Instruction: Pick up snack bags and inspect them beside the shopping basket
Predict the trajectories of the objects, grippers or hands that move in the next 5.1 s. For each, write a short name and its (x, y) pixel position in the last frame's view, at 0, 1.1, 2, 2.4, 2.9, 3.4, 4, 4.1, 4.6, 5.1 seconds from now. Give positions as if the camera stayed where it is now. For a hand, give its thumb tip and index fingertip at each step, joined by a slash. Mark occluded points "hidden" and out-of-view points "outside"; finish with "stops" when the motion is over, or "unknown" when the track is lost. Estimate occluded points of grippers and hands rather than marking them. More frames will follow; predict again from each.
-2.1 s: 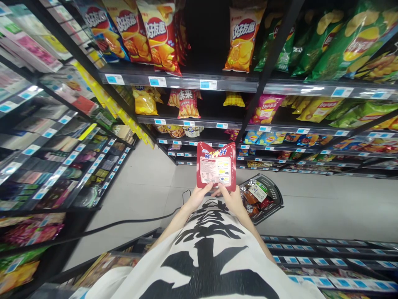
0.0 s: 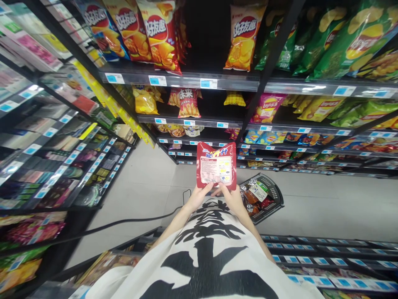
left hand: (212, 182)/(215, 174) (215, 182)/(217, 186) (216, 182)/(219, 182) (215, 183)/(219, 183) (215, 183)/(219, 182) (214, 183)/(218, 183) stops
right hand: (219, 183)/(213, 193) (221, 179)/(219, 176) (221, 179)/(219, 178) (222, 179)/(219, 175) (222, 179)/(218, 176) (221, 179)/(218, 177) (221, 178)/(217, 176) (221, 177)/(217, 175) (221, 177)/(216, 177) (220, 177)/(216, 179)

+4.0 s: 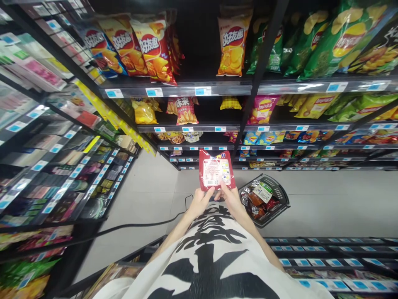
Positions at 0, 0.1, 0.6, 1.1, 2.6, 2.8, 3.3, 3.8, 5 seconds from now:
red and yellow snack bag: (216, 169) (216, 170) (216, 169) (215, 169) (204, 175) (206, 175) (219, 192) (225, 191) (223, 177)
left hand: (214, 187)/(217, 186) (213, 187)/(217, 187) (213, 187)/(217, 187) (212, 187)/(217, 188) (213, 197)/(205, 180) (204, 191)/(204, 180) (217, 206)/(215, 196) (222, 209)/(222, 202) (209, 184)/(213, 186)
right hand: (221, 182)/(217, 180) (221, 181)/(217, 179) (221, 181)/(216, 182) (220, 181)/(216, 183) (215, 191)/(208, 187) (228, 179)/(229, 176) (233, 179)/(235, 179) (246, 176)/(249, 184) (240, 161)/(237, 163)

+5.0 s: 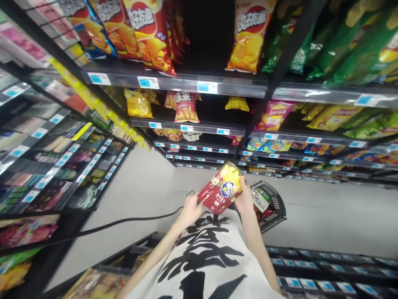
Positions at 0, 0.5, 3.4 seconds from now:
red and yellow snack bag: (221, 189) (210, 192) (207, 126)
left hand: (203, 200)/(208, 201) (201, 206)/(202, 201) (200, 229)/(198, 222)
right hand: (242, 177)/(238, 177) (213, 193)/(215, 184) (221, 133)/(219, 132)

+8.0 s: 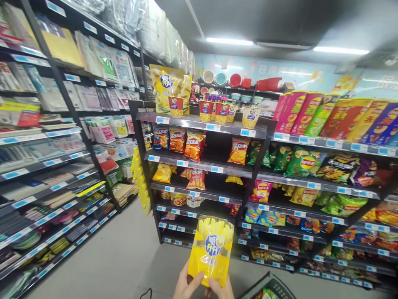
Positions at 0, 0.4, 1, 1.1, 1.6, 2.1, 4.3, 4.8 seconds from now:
right hand: (209, 279)/(208, 273) (213, 280)/(213, 278) (210, 283)/(210, 287) (210, 282)/(210, 286) (210, 279)/(209, 280) (210, 277)/(208, 282) (225, 265)/(210, 278) (222, 263)/(210, 289)

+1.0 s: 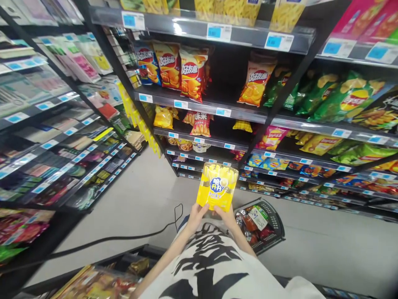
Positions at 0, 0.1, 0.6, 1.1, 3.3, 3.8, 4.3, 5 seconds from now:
right hand: (213, 207)/(214, 208) (214, 206)/(214, 208) (214, 205)/(213, 204) (214, 204)/(212, 205) (226, 197)/(214, 203) stops

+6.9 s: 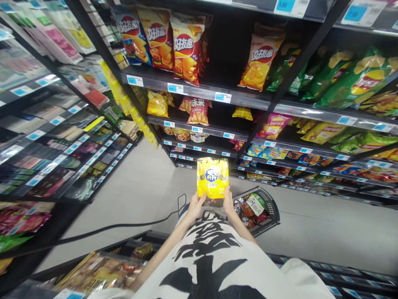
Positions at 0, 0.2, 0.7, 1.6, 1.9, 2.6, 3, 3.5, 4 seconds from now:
yellow snack bag: (213, 178) (213, 178) (217, 175) (212, 177) (212, 177) (208, 181) (201, 180) (207, 181) (202, 180)
left hand: (207, 193)/(210, 190) (208, 192)/(210, 190) (205, 191)/(203, 188) (205, 197)/(204, 186) (205, 197)/(203, 185) (206, 196)/(200, 183) (198, 189)/(196, 185) (205, 195)/(205, 189) (203, 197)/(201, 187)
right hand: (230, 187)/(213, 196) (231, 187)/(214, 197) (231, 186)/(217, 196) (212, 194)/(209, 202) (212, 195)/(210, 203) (205, 204)/(203, 192) (211, 189)/(212, 185) (211, 188)/(213, 182) (204, 187)/(210, 178)

